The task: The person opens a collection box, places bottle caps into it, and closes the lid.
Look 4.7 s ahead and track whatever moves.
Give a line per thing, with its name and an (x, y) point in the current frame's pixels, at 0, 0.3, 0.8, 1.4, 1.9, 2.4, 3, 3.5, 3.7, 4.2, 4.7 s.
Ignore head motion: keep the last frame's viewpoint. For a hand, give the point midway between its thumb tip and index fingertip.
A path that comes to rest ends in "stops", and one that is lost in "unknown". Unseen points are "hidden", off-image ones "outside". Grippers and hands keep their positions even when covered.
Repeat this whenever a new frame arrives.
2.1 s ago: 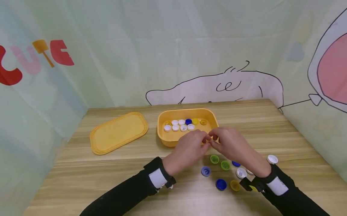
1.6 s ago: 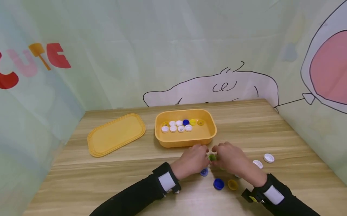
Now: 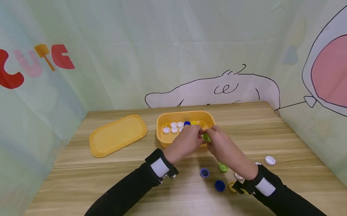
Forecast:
green bottle cap: (207, 137) (203, 125) (197, 121) (197, 126) (196, 127) stops
translucent light blue bottle cap: (204, 173) (204, 173) (204, 173) (204, 173) (204, 173) (204, 173) (204, 173) (204, 173) (204, 173) (201, 174) (195, 168)
left hand: (208, 138) (205, 126) (199, 121) (197, 126) (196, 128) (198, 127) (206, 142) (201, 169) (200, 173) (199, 176) (195, 170)
right hand: (210, 139) (207, 127) (201, 123) (203, 128) (203, 129) (204, 127) (208, 141) (209, 166) (209, 171) (209, 176) (200, 170)

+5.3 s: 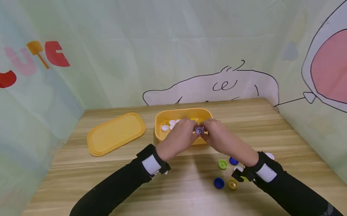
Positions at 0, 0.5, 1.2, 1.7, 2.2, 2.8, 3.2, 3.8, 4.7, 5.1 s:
translucent light blue bottle cap: (199, 130) (201, 118) (201, 121) hidden hidden hidden (203, 127) (203, 127) (203, 127) hidden
green bottle cap: (222, 164) (222, 164) (222, 164) (222, 164) (222, 164) (222, 164) (222, 164) (222, 164) (206, 147) (187, 126)
left hand: (203, 133) (205, 121) (201, 121) (200, 122) (201, 124) (211, 126) (218, 151) (221, 165) (208, 148) (191, 129)
right hand: (203, 133) (206, 120) (206, 120) (207, 120) (208, 124) (214, 131) (225, 156) (229, 164) (210, 150) (193, 130)

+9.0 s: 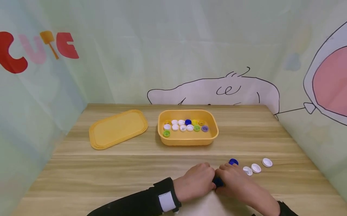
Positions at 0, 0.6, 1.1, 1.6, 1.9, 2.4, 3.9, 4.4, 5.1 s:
dark blue bottle cap: (218, 181) (212, 162) (187, 125) (177, 124) (176, 126) (177, 130) stops
left hand: (215, 182) (212, 162) (190, 127) (179, 125) (176, 127) (177, 128) (203, 142) (222, 173) (226, 184)
right hand: (220, 185) (212, 162) (192, 127) (180, 126) (178, 129) (178, 132) (211, 146) (230, 176) (232, 187)

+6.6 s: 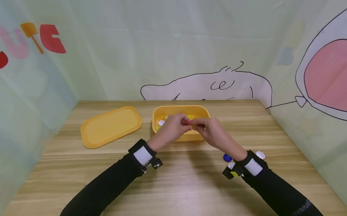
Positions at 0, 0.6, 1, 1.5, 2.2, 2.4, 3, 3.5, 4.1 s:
golden yellow bottle cap: (191, 125) (180, 123) (178, 129) stops
dark blue bottle cap: (228, 157) (228, 157) (228, 157) (228, 157) (228, 157) (228, 157) (228, 157) (225, 154) (220, 149)
left hand: (195, 127) (182, 124) (179, 128) (180, 125) (192, 122) (204, 129) (222, 155) (223, 156) (219, 150)
right hand: (195, 127) (183, 126) (181, 128) (182, 127) (203, 122) (216, 130) (234, 154) (228, 156) (221, 153)

